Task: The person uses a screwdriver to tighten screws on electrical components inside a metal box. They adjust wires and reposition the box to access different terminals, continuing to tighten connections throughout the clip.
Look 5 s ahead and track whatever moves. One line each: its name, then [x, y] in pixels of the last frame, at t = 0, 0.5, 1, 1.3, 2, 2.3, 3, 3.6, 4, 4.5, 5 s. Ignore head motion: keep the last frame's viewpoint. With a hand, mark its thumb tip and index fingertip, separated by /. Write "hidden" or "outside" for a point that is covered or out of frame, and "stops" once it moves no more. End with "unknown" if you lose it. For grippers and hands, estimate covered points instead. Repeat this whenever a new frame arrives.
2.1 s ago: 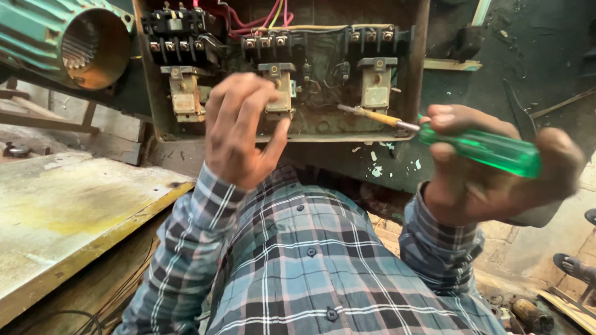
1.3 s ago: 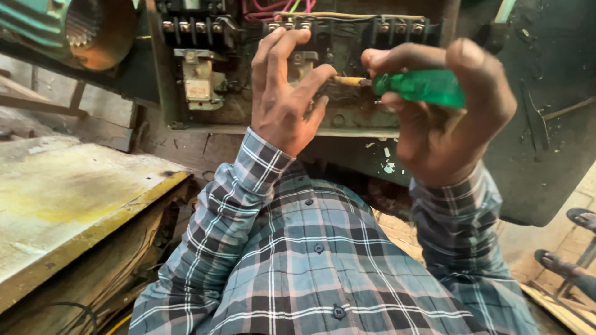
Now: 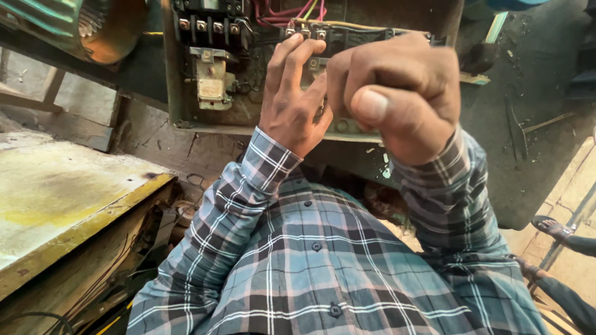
green-handled screwdriver: [354, 91] [345, 89] [369, 79] [369, 75] [375, 78] hidden hidden hidden hidden hidden hidden
metal electrical box with contactors: [312, 63] [312, 63] [312, 63] [312, 63] [312, 63] [312, 63] [312, 63] [305, 70] stops
left hand: [330, 99]/[331, 74] [329, 104]/[332, 78] [329, 103]/[329, 78] [330, 103]/[329, 77] [326, 99]/[328, 73] [321, 98]/[328, 74] [324, 100]/[331, 75] [320, 88]/[322, 73] stops
right hand: [370, 103]/[376, 118] [363, 133]/[384, 86] [376, 115]/[381, 73] [371, 101]/[367, 55] [399, 101]/[411, 65] [432, 109]/[422, 77] [323, 154]/[341, 90] [326, 145]/[339, 90] [328, 144]/[343, 91] [325, 149]/[336, 95] [329, 150]/[339, 92]

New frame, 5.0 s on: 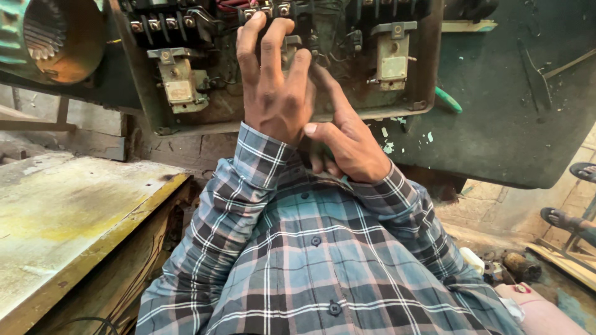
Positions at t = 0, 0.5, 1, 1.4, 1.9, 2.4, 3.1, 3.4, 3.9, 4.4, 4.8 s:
green-handled screwdriver: hidden hidden hidden hidden hidden hidden [319, 148] [317, 149] [313, 151] [309, 153] [308, 153]
metal electrical box with contactors: [281, 52] [299, 45] [308, 48] [296, 51] [294, 46] [289, 43] [291, 47] [289, 50] [287, 51] [289, 47] [291, 47]
left hand: [297, 65]/[300, 54] [304, 69]/[307, 51] [307, 63]/[311, 50] [304, 62]/[306, 53] [310, 62]/[307, 47] [302, 60]/[303, 50] [305, 71]/[305, 49] [305, 63]/[305, 47] [300, 71]/[301, 50] stops
right hand: [312, 130]/[319, 67] [316, 126]/[325, 60] [315, 128]/[328, 63] [311, 131]/[319, 63] [307, 126]/[319, 64] [308, 129]/[314, 64] [310, 128]/[320, 63] [302, 135]/[318, 67] [302, 136]/[318, 67] [307, 136]/[318, 68] [303, 133]/[321, 64]

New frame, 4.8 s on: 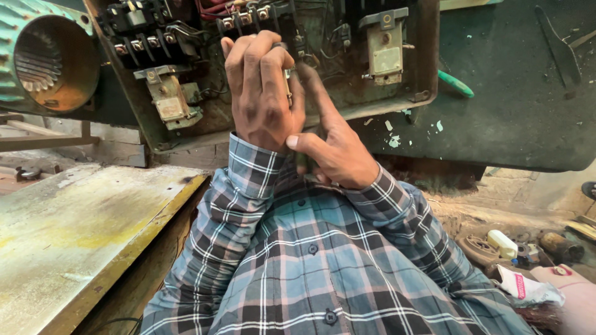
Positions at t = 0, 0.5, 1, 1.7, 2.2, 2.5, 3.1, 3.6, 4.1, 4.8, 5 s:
green-handled screwdriver: [301, 160] [302, 158] [308, 161] [398, 179] [409, 81] [394, 97] [386, 114] [380, 115] [347, 113] stops
metal electrical box with contactors: [270, 54] [270, 57] [268, 58] [274, 52] [282, 65] [285, 62] [286, 64] [284, 59] [277, 59] stops
left hand: [289, 73]/[286, 57] [290, 72]/[284, 56] [287, 72]/[285, 58] [294, 77]/[284, 49] [310, 73]/[287, 60] [310, 75]/[289, 58] [319, 77]/[295, 54] [317, 78]/[295, 57] [317, 72]/[291, 54] stops
right hand: [292, 141]/[308, 65] [290, 142]/[310, 66] [292, 148]/[305, 71] [458, 147]/[441, 109] [547, 80]/[499, 95] [514, 116]/[474, 127] [463, 135]/[446, 149] [448, 135]/[435, 130] [365, 160]/[359, 119] [364, 153]/[357, 121] [365, 153]/[357, 124]

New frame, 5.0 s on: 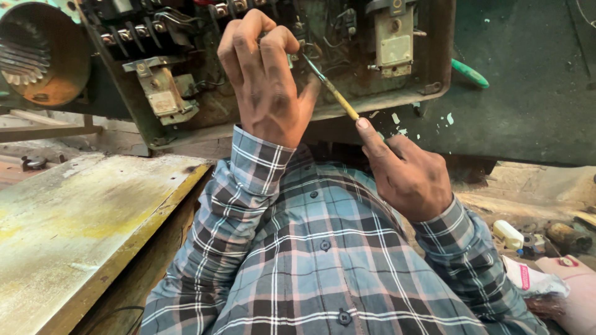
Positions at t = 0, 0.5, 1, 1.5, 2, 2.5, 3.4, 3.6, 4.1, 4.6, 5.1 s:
green-handled screwdriver: [348, 108] [346, 107] [349, 109] [348, 110] [348, 109] [351, 111] [361, 93] [364, 94] [427, 104] [402, 71] [441, 65]
metal electrical box with contactors: [272, 52] [271, 49] [271, 52] [268, 54] [268, 54] [267, 59] [258, 51] [261, 49] [284, 49] [284, 43] [288, 39]
left hand: [318, 65]/[290, 47] [307, 63]/[290, 45] [306, 61]/[287, 49] [311, 59]/[287, 45] [304, 62]/[288, 50] [307, 60]/[289, 46] [300, 60]/[283, 47] [303, 63]/[286, 44] [257, 62]/[240, 56] [294, 65]/[273, 59] [293, 59]/[266, 55]
right hand: [368, 151]/[359, 121] [364, 146]/[359, 113] [371, 147]/[364, 117] [367, 149]/[360, 117] [365, 152]/[361, 116] [382, 149]/[362, 120] [392, 127]/[374, 100] [401, 121]/[372, 96] [416, 127]/[441, 96] [396, 94]/[419, 63] [429, 89]/[453, 53]

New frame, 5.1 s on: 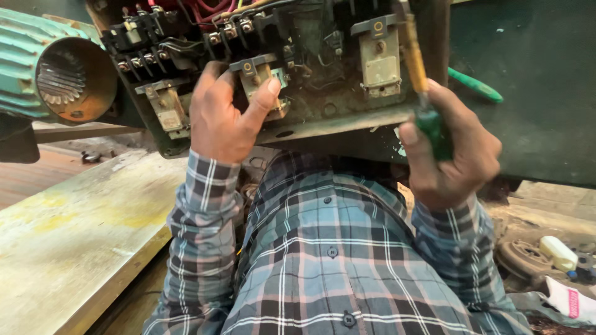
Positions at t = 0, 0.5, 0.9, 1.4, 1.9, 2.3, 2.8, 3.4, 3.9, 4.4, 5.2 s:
green-handled screwdriver: [422, 93] [456, 127] [450, 128] [438, 138] [424, 134] [357, 127] [339, 123] [333, 144] [335, 132] [334, 131] [327, 134]
metal electrical box with contactors: [275, 63] [307, 58] [313, 62] [313, 62] [302, 61] [286, 59] [267, 66] [262, 73] [258, 75] [257, 78] [249, 77]
left hand: [276, 85]/[257, 77] [292, 91]/[283, 68] [292, 83]/[285, 61] [296, 80]/[285, 69] [288, 81]/[279, 73] [300, 84]/[262, 58] [288, 84]/[257, 50] [277, 80]/[257, 55] [288, 85]/[262, 58] [287, 85]/[267, 61] [292, 87]/[264, 59]
right hand: [410, 117]/[434, 81] [445, 155]/[468, 134] [439, 154]/[462, 133] [433, 163]/[453, 142] [427, 159]/[443, 133] [382, 167]/[371, 130] [361, 165]/[349, 130] [352, 179]/[345, 145] [356, 171]/[347, 132] [353, 172]/[343, 135] [345, 171]/[335, 135]

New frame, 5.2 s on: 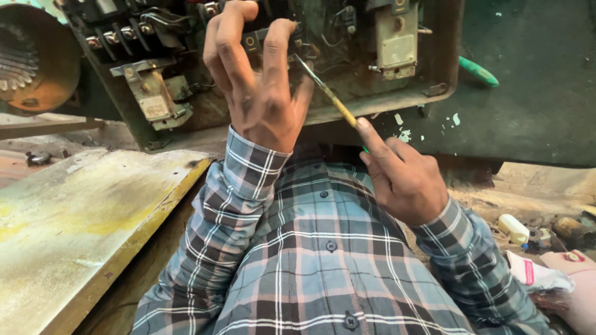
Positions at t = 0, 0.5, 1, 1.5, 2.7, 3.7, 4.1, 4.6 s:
green-handled screwdriver: [348, 115] [352, 114] [352, 120] [346, 114] [347, 116] [363, 121] stops
metal electrical box with contactors: [265, 52] [269, 55] [268, 55] [266, 58] [269, 60] [278, 58] [281, 58] [288, 58]
left hand: [310, 64]/[287, 29] [308, 74]/[289, 31] [305, 68]/[288, 31] [301, 67]/[286, 29] [291, 66]/[286, 32] [286, 68]/[287, 46] [284, 64]/[285, 48] [288, 71]/[291, 57]
right hand: [366, 155]/[360, 115] [371, 154]/[363, 118] [367, 163]/[365, 119] [365, 158]/[359, 121] [364, 159]/[360, 118] [377, 161]/[378, 121] stops

